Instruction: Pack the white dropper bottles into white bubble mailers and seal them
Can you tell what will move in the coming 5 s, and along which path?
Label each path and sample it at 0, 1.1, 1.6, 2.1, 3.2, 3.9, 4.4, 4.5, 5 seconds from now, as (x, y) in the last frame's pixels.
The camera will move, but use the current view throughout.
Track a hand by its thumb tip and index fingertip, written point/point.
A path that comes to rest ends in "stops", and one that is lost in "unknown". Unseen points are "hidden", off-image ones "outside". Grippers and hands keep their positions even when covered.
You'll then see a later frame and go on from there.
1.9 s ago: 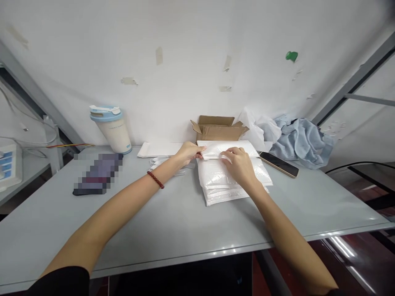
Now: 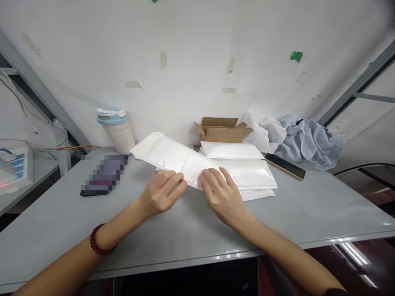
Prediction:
white bubble mailer: (182, 160) (197, 174) (208, 189) (216, 184) (221, 182) stops
small white dropper bottle: hidden hidden hidden (170, 172) (179, 175) (166, 159) (170, 168) (172, 170) (170, 163)
left hand: (183, 183)/(188, 185) (167, 161)/(170, 157) (189, 187)/(189, 183) (171, 167)/(169, 171) (175, 177)/(176, 180) (157, 151)/(157, 157) (167, 161)/(169, 163) (167, 169)/(167, 169) (162, 159)/(161, 166)
right hand: (207, 185)/(198, 177) (210, 192)/(200, 162) (201, 203)/(187, 176) (212, 185)/(201, 170) (214, 182)/(206, 167) (213, 186)/(204, 170) (208, 187)/(204, 168) stops

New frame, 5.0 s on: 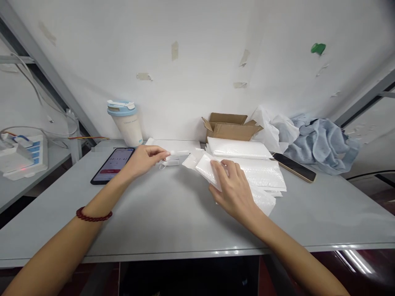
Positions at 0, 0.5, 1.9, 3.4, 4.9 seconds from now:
white bubble mailer: (227, 179) (220, 190) (230, 181) (221, 182) (226, 186)
small white dropper bottle: (177, 157) (185, 165) hidden hidden hidden
left hand: (169, 153)/(168, 159) (188, 171)/(190, 174) (171, 150)/(172, 149) (194, 170)/(194, 181) (198, 193)/(209, 172)
right hand: (216, 182)/(213, 164) (209, 194)/(200, 175) (217, 182)/(214, 164) (211, 187)/(199, 174) (211, 185)/(202, 181)

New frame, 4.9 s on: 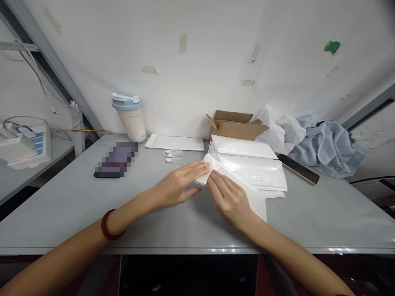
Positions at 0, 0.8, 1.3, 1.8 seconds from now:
white bubble mailer: (231, 185) (260, 136) (246, 146) (246, 145)
left hand: (202, 191)/(214, 170) (219, 133)/(212, 141) (220, 139)/(217, 146) (181, 152)/(184, 152)
right hand: (215, 183)/(206, 179) (237, 160)/(238, 146) (248, 151)/(242, 147) (251, 157)/(238, 150)

